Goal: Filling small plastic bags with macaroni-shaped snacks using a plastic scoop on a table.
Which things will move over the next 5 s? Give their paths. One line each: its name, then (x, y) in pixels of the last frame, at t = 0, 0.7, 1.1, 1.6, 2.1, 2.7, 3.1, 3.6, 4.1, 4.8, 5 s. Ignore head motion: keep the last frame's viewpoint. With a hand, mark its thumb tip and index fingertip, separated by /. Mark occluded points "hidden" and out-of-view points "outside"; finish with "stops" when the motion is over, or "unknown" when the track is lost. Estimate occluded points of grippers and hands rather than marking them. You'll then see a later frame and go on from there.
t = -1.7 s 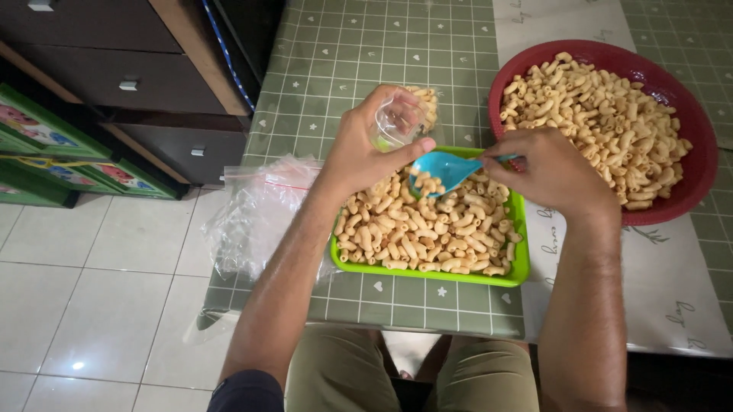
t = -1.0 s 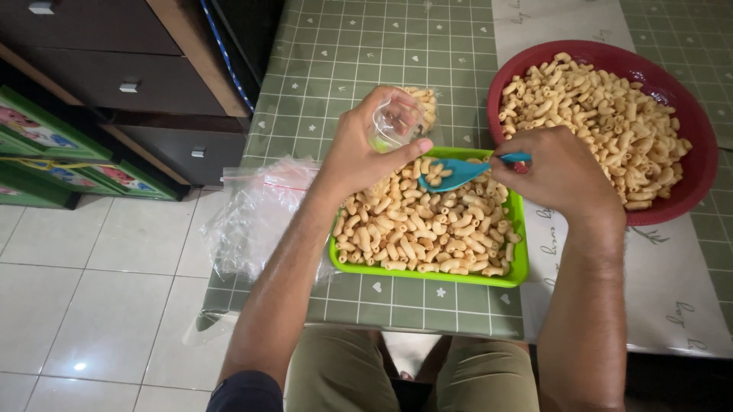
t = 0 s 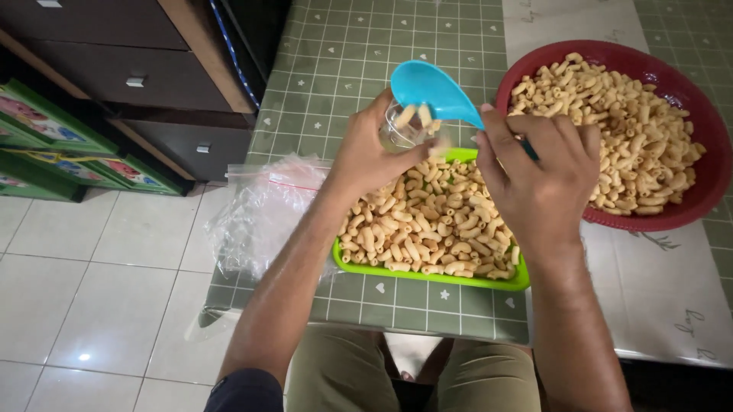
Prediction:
blue plastic scoop: (435, 94) (440, 164) (453, 154) (451, 165) (454, 150) (436, 87) (442, 149) (434, 167) (456, 159) (439, 172) (443, 164)
small clear plastic bag: (404, 129) (392, 118) (394, 121) (396, 120) (396, 120) (397, 125) (392, 119) stops
left hand: (441, 148)/(424, 97) (429, 132)/(410, 101) (430, 136)/(410, 101) (432, 135)/(411, 102) (432, 136)/(413, 103) (434, 140)/(415, 104) (431, 132)/(410, 103) stops
right hand: (479, 125)/(484, 110) (470, 167)/(470, 164) (486, 157)/(487, 145) (484, 164)/(485, 154) (490, 151)/(490, 143) (480, 122)/(488, 109) (474, 156)/(472, 140) (459, 169)/(463, 164) (486, 159)/(491, 148) (472, 169)/(469, 160) (479, 164)/(480, 154)

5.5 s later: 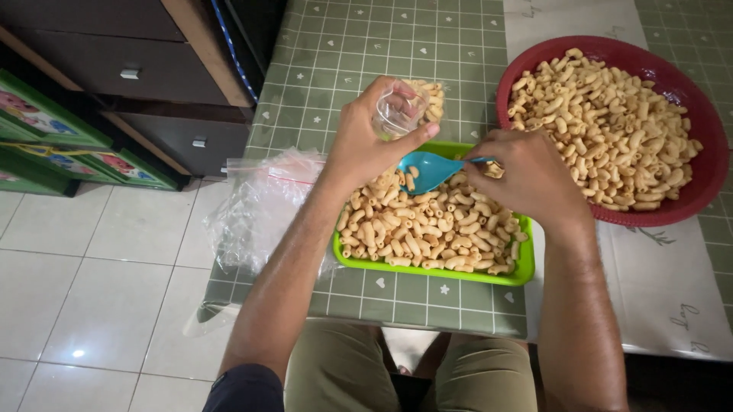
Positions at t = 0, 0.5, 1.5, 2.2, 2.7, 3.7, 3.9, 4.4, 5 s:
blue plastic scoop: (434, 171) (464, 98) (438, 150) (435, 163) (474, 144) (456, 163) (460, 153) (455, 166) (469, 101)
right hand: (464, 166)/(463, 159) (510, 117)/(501, 102) (464, 155)/(470, 147) (469, 162)/(475, 164) (506, 158)/(512, 143) (491, 160)/(493, 159) (499, 152)/(501, 154) (489, 161)/(494, 153) (517, 114)/(522, 131)

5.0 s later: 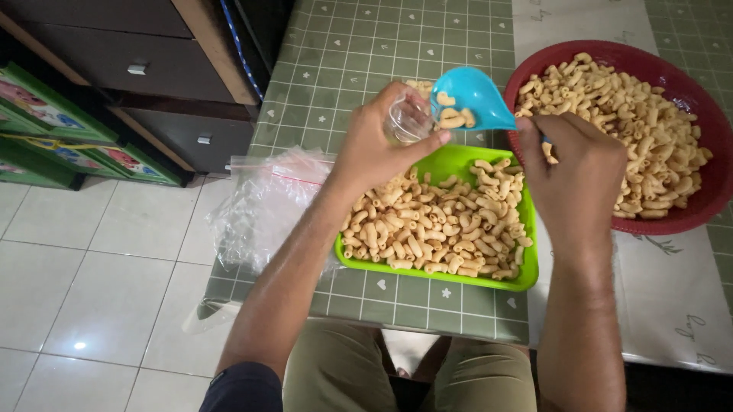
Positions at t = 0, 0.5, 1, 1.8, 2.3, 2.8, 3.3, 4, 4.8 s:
blue plastic scoop: (476, 103) (475, 94) (462, 83) (444, 168) (435, 164) (433, 183) (480, 99) (464, 101) (411, 206)
small clear plastic bag: (409, 121) (416, 124) (419, 124) (406, 114) (403, 114) (405, 114) (407, 114) (381, 101) (371, 95)
left hand: (446, 138)/(425, 114) (450, 144)/(430, 118) (449, 144)/(431, 115) (441, 130)/(418, 107) (440, 128)/(416, 107) (440, 128)/(416, 106) (440, 135)/(419, 106) (415, 104)/(398, 94) (405, 92)/(382, 86)
right hand: (525, 117)/(530, 134) (524, 114)/(519, 130) (487, 127)/(507, 114) (473, 166)/(476, 156) (465, 151)/(464, 153) (463, 171)/(459, 169) (534, 104)/(544, 140) (503, 126)/(507, 115) (470, 211)/(438, 192)

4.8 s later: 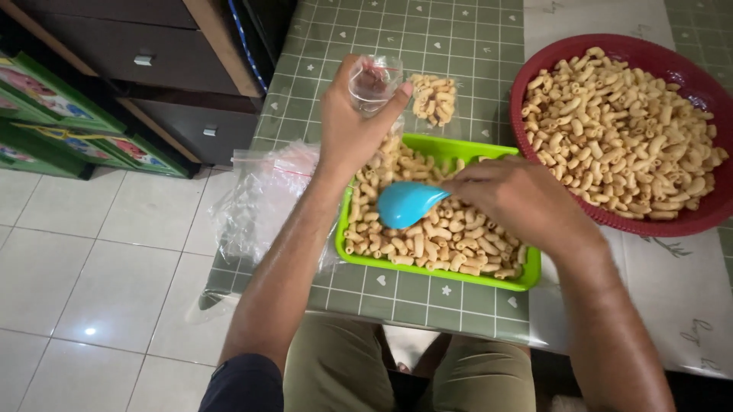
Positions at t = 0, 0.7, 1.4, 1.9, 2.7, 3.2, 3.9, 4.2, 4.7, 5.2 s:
blue plastic scoop: (412, 203) (449, 171) (462, 160) (463, 154) (464, 166) (466, 168) (486, 92) (439, 75) (469, 121) (452, 156)
small clear plastic bag: (373, 89) (397, 104) (404, 108) (406, 107) (405, 107) (407, 108) (406, 109) (407, 114) (404, 110) (405, 108)
left hand: (408, 87)/(386, 81) (432, 116)/(409, 82) (438, 121)/(416, 88) (435, 122)/(415, 88) (436, 123)/(417, 89) (437, 123)/(417, 88) (437, 128)/(417, 90) (445, 131)/(424, 90) (435, 123)/(413, 99) (435, 132)/(413, 100)
right hand: (472, 210)/(440, 189) (489, 177)/(486, 176) (500, 166)/(500, 156) (502, 160)/(502, 149) (504, 168)/(504, 170) (504, 180)/(503, 174) (533, 112)/(536, 138) (485, 102)/(492, 102) (503, 127)/(504, 131) (485, 166)/(491, 166)

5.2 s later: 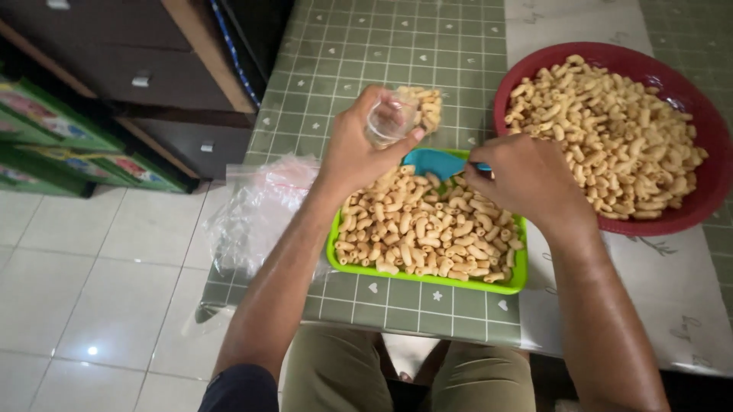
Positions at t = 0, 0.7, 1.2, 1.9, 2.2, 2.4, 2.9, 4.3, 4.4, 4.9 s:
blue plastic scoop: (439, 164) (466, 130) (429, 101) (448, 149) (456, 157) (440, 168) (453, 156) (460, 87) (445, 92) (458, 93)
small clear plastic bag: (389, 120) (394, 121) (402, 131) (396, 121) (397, 121) (397, 120) (398, 121) (402, 130) (407, 134) (398, 124)
left hand: (419, 141)/(396, 112) (423, 140)/(400, 111) (433, 149)/(413, 116) (419, 143)/(400, 114) (421, 142)/(401, 114) (420, 141)/(399, 113) (421, 141)/(401, 113) (426, 153)/(411, 122) (430, 156)/(413, 124) (423, 144)/(402, 117)
right hand: (471, 173)/(477, 173) (503, 146)/(502, 148) (469, 142)/(469, 130) (483, 160)/(489, 162) (487, 163)/(501, 170) (474, 183)/(481, 184) (485, 160)/(493, 165) (494, 135)/(489, 124) (479, 144)/(479, 119) (496, 133)/(501, 117)

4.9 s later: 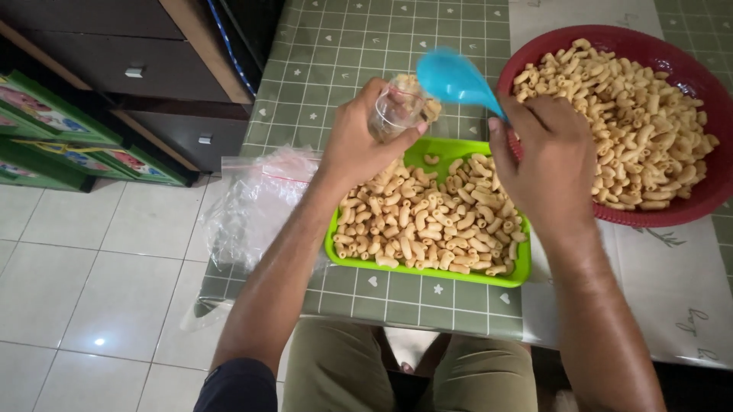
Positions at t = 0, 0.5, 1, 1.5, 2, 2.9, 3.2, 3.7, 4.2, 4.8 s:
blue plastic scoop: (457, 80) (449, 141) (443, 164) (455, 147) (440, 81) (438, 166) (449, 161) (470, 88) (444, 79) (438, 150)
left hand: (421, 134)/(400, 106) (418, 132)/(399, 106) (418, 123)/(398, 103) (421, 125)/(401, 105) (422, 131)/(404, 110) (420, 126)/(400, 102) (420, 126)/(399, 104) (429, 137)/(411, 110) (430, 141)/(414, 114) (421, 127)/(402, 106)
right hand: (497, 122)/(502, 105) (483, 143)/(491, 145) (476, 163)/(485, 164) (493, 149)/(494, 139) (489, 132)/(480, 107) (476, 169)/(476, 162) (491, 159)/(491, 145) (533, 115)/(521, 102) (493, 127)/(493, 96) (475, 156)/(474, 144)

